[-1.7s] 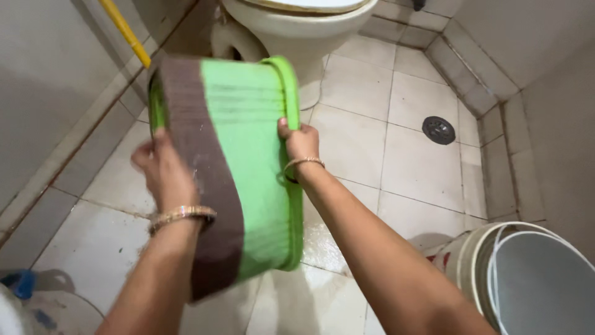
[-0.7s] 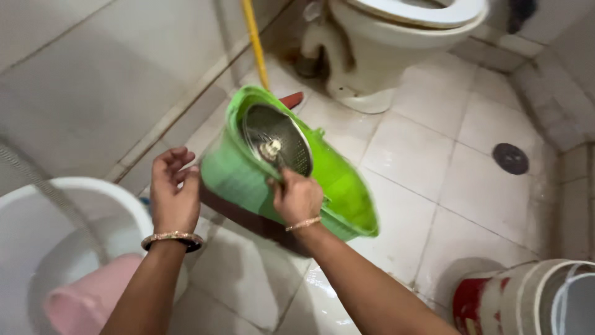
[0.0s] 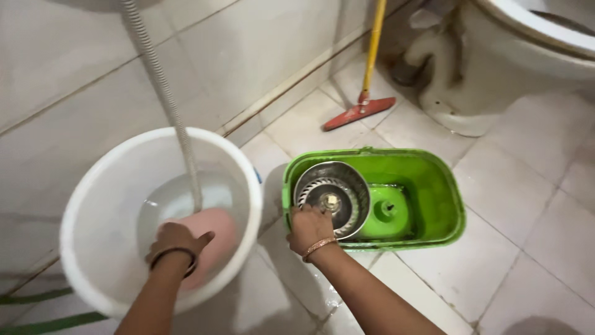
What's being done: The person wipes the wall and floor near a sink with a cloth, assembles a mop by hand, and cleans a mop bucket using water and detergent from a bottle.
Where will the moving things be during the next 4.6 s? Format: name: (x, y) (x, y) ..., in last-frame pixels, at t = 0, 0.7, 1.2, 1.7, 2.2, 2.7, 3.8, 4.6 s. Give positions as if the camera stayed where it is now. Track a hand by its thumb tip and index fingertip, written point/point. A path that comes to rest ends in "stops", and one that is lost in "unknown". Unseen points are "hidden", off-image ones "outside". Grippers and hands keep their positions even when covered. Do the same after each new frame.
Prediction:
green and brown spin mop bucket: (374, 199) (360, 198) (360, 198) (360, 198) (360, 198) (368, 182) outside hidden
pink plastic mug: (205, 244) (177, 224) (191, 220) (288, 279) (152, 220) (169, 195) (178, 210) hidden
left hand: (207, 236)/(171, 233) (214, 222)/(219, 218) (176, 253)/(188, 241) (311, 238)/(305, 239) (230, 217)/(231, 208) (225, 214)/(231, 192) (380, 145)/(385, 124) outside
right hand: (292, 239)/(297, 220) (269, 235)/(262, 221) (281, 219)/(277, 214) (325, 199)/(316, 203) (298, 225)/(301, 221) (269, 242)/(296, 223) (438, 199)/(432, 196) outside

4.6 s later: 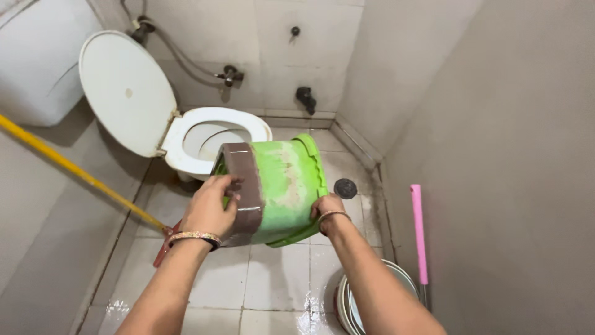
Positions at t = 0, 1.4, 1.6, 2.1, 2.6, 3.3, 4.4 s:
green and brown spin mop bucket: (270, 193) outside outside outside outside outside outside
left hand: (236, 196)/(240, 178) (352, 300)/(369, 286) outside outside outside outside outside
right hand: (312, 207)/(313, 198) outside outside outside outside outside outside

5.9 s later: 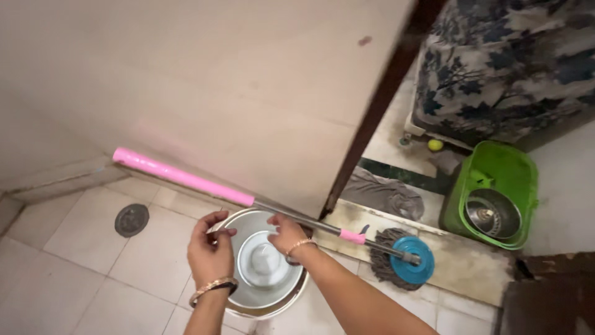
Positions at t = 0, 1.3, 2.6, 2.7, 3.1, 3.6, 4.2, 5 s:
mop with pink handle and blue head: (274, 209) (267, 166) outside outside outside outside outside outside
left hand: (222, 231)/(225, 215) (185, 232)/(185, 212) outside outside unknown
right hand: (269, 237)/(268, 220) (279, 191)/(267, 168) outside outside outside outside unknown

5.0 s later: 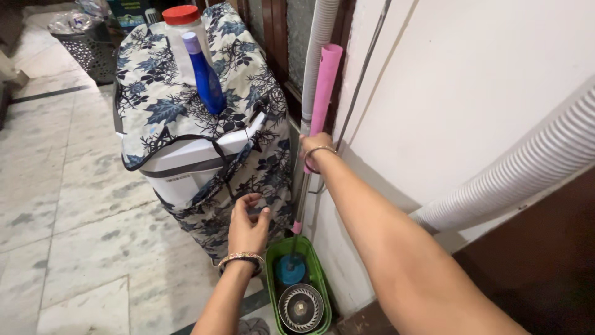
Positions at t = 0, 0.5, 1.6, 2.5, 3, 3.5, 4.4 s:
mop with pink handle and blue head: (307, 172) (314, 192) stops
stack of white buckets: outside outside outside outside outside outside (309, 280)
left hand: (266, 209)/(256, 196) (229, 235)/(217, 221) outside outside outside outside outside/(260, 325)
right hand: (301, 136)/(314, 143) (277, 206)/(281, 201) outside outside outside outside (311, 298)/(319, 295)

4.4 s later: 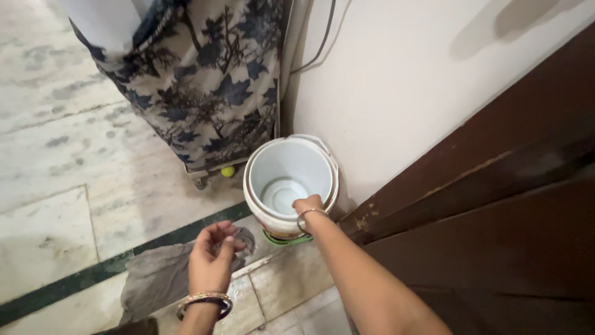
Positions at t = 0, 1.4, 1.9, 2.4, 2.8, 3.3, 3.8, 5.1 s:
left hand: (229, 239)/(228, 227) outside outside outside outside outside outside unknown
right hand: (293, 207)/(303, 206) outside outside outside outside outside outside unknown

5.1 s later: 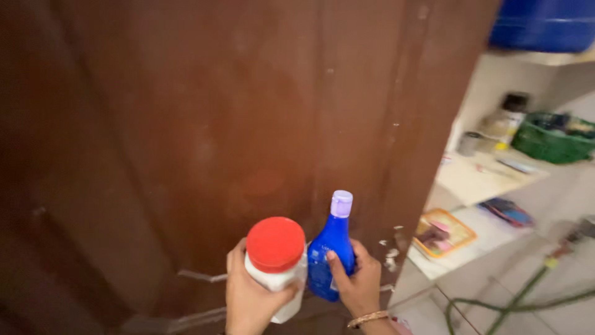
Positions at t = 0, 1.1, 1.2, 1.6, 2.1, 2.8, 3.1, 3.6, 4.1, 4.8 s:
blue bottle with lilac cap: (332, 251) (412, 139) (412, 138) (441, 137) (441, 137) hidden hidden hidden hidden hidden
white jar with red lid: (276, 268) (387, 195) (392, 187) (441, 188) (575, 268) outside outside outside outside outside
left hand: (295, 277)/(248, 233) (405, 208)/(367, 165) (412, 199)/(373, 159) (462, 204)/(422, 161) outside/(549, 233) outside outside outside outside outside
right hand: (330, 249)/(338, 239) (403, 154)/(416, 145) (404, 155)/(417, 145) (453, 186)/(464, 175) (590, 304)/(590, 300) outside outside outside outside outside

